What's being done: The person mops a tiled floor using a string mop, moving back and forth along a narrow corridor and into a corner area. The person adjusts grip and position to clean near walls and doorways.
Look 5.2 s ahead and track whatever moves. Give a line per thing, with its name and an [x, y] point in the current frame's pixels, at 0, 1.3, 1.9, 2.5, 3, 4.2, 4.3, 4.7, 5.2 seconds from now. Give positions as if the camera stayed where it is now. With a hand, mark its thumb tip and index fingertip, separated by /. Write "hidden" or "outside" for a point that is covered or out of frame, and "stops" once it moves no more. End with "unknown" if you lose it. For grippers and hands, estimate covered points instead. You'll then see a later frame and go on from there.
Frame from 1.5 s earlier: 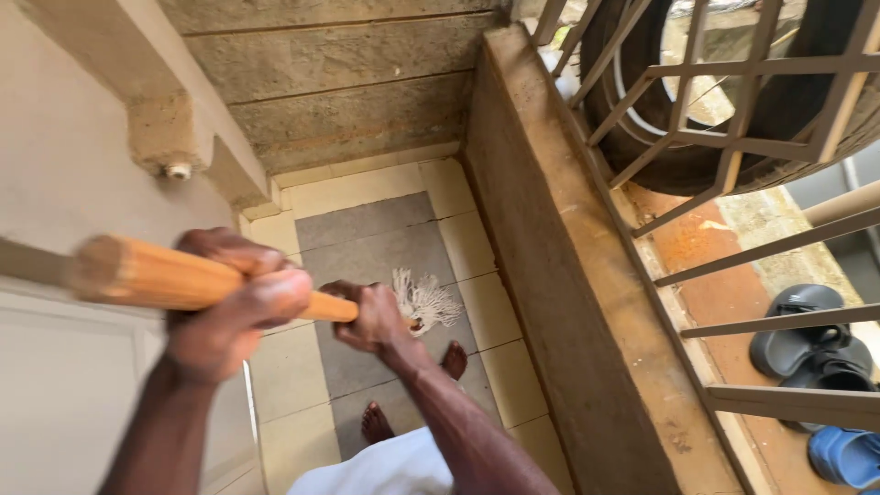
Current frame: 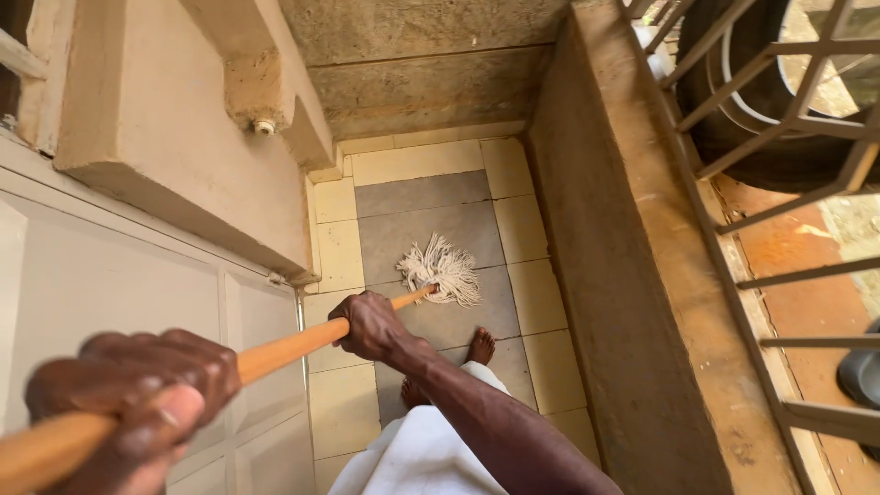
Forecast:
string mop with wooden handle: [316, 337] [417, 257] [257, 373] [375, 379] [516, 357] [346, 287] [340, 300] [360, 293] [454, 247]
left hand: [193, 406]/[183, 405] [387, 277]/[341, 289] outside outside [540, 439]/[512, 466] [365, 317]/[340, 358] [361, 336]/[340, 383] [376, 335]/[364, 375] [458, 276]/[444, 305]
right hand: [343, 331]/[335, 338] [434, 256]/[427, 260] [294, 341]/[287, 345] [381, 345]/[379, 352] [500, 341]/[498, 315] [329, 284]/[335, 287] [311, 313]/[332, 308] [339, 310]/[371, 295] [429, 259]/[457, 255]

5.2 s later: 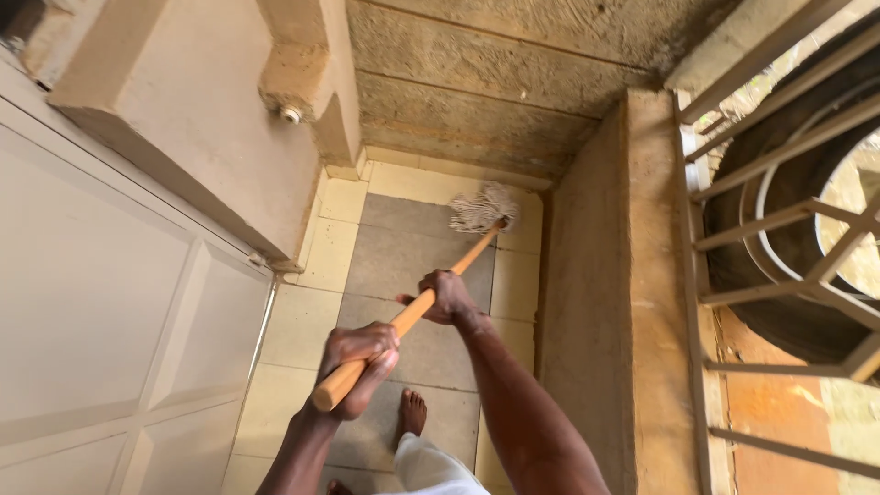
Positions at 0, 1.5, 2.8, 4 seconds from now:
string mop with wooden handle: [419, 305] [199, 422] [327, 464] [337, 429]
left hand: [397, 353]/[373, 378] outside outside outside
right hand: [398, 302]/[428, 307] [217, 374]/[246, 394] [350, 406]/[366, 422] [334, 380]/[355, 394]

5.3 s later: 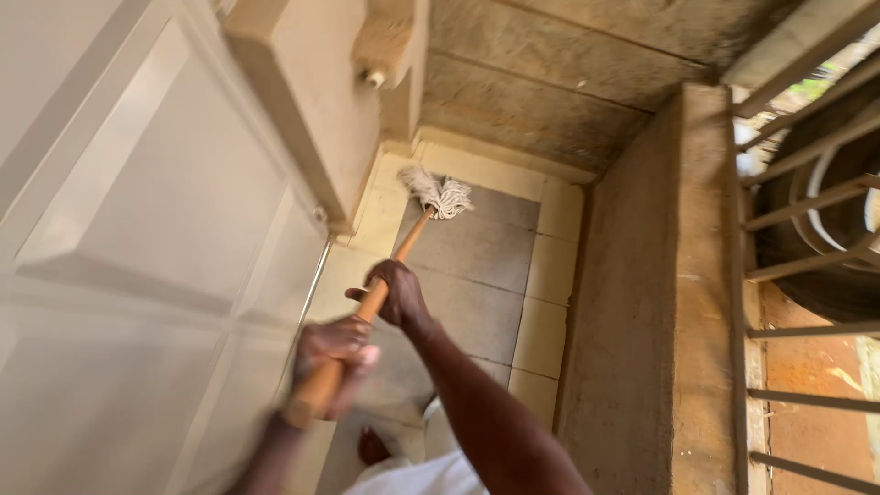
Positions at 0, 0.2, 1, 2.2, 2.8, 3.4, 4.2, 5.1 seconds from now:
string mop with wooden handle: [373, 301] [303, 292] [493, 279] [373, 341] [439, 294] [543, 253] [597, 308] [444, 307]
left hand: [379, 345]/[361, 371] [264, 344]/[236, 378] [522, 339]/[489, 338] [433, 474]/[379, 442] [480, 362]/[433, 368] [580, 340]/[544, 333] [479, 250]/[471, 219] [450, 259]/[449, 249]
right hand: [359, 293]/[371, 286] [316, 305]/[321, 297] [466, 250]/[477, 274] [342, 310]/[371, 327] [409, 276]/[427, 291] [558, 279]/[527, 258] [588, 302]/[585, 304] [426, 305]/[429, 303]

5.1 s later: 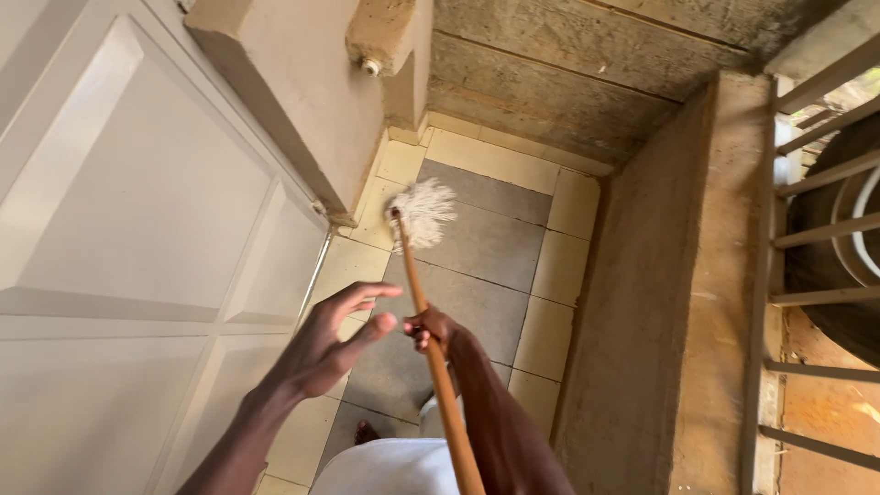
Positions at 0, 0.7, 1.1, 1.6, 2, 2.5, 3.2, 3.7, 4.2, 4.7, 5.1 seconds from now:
string mop with wooden handle: [425, 322] [490, 313] [527, 366] [402, 342] [287, 334] [295, 324] [437, 349] [270, 418] outside outside outside
left hand: [392, 319]/[404, 293] [495, 489]/[531, 484] outside outside outside outside [308, 423]/[296, 465] outside outside outside outside
right hand: [405, 320]/[410, 316] [476, 284]/[480, 281] [522, 322]/[519, 323] [414, 291]/[418, 291] [307, 280]/[306, 282] [332, 275]/[336, 273] [455, 320]/[463, 321] [321, 337]/[324, 334] [262, 386]/[260, 379] [405, 385]/[409, 382] [456, 408]/[459, 406]

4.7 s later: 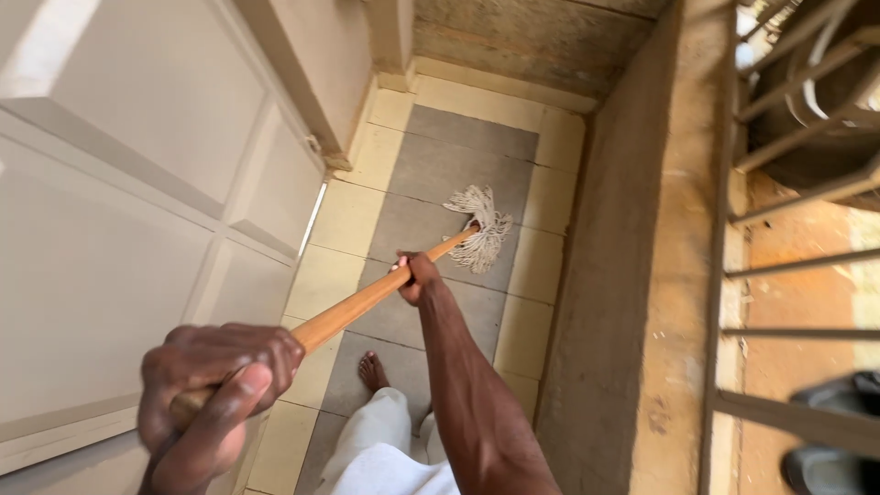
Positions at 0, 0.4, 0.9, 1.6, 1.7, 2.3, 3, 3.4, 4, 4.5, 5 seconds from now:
string mop with wooden handle: [389, 283] [422, 310] [275, 320] [215, 339] [231, 338] [419, 320] [269, 357] [173, 362] [202, 356] [353, 340] [316, 367]
left hand: [259, 367]/[226, 415] [288, 350]/[257, 389] outside outside outside [325, 466]/outside outside outside outside [145, 457]/outside [52, 422]/[33, 478]
right hand: [399, 255]/[402, 253] [447, 279]/[449, 277] [336, 287]/[333, 281] [226, 310]/[220, 304] [247, 299]/[243, 298] [431, 280]/[429, 277] [334, 312]/[332, 303] [223, 293]/[245, 287] [261, 297]/[263, 292] [393, 291]/[393, 294] [368, 331]/[383, 336]

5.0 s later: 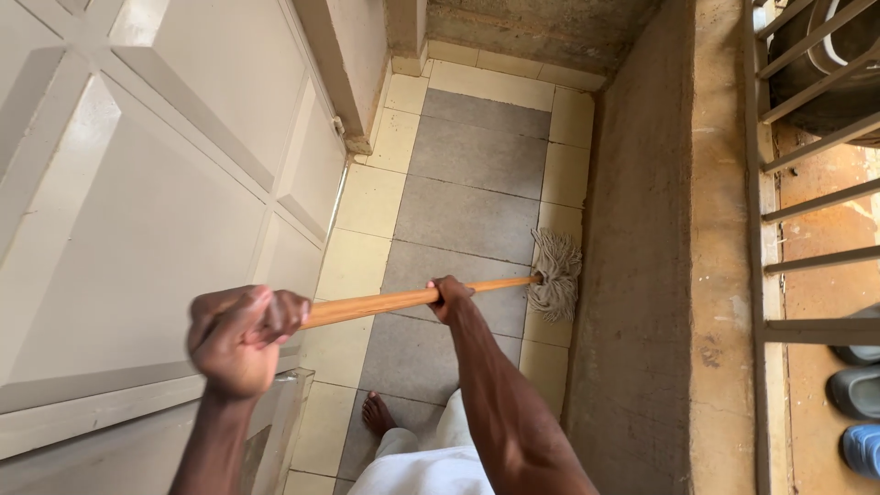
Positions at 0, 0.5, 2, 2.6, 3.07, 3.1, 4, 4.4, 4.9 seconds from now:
string mop with wooden handle: [418, 297] [275, 315] [496, 326] [397, 372] [236, 421] [230, 427] [464, 386] [492, 409] [321, 487]
left hand: [266, 296]/[251, 348] outside [458, 398]/[425, 453] outside outside outside outside outside outside
right hand: [435, 282]/[448, 288] [310, 274]/[314, 273] [475, 285]/[481, 288] [408, 314]/[414, 322] [252, 344]/[261, 345] [248, 348]/[256, 350] [434, 326]/[442, 323] [479, 348]/[483, 350] [342, 371]/[345, 370]

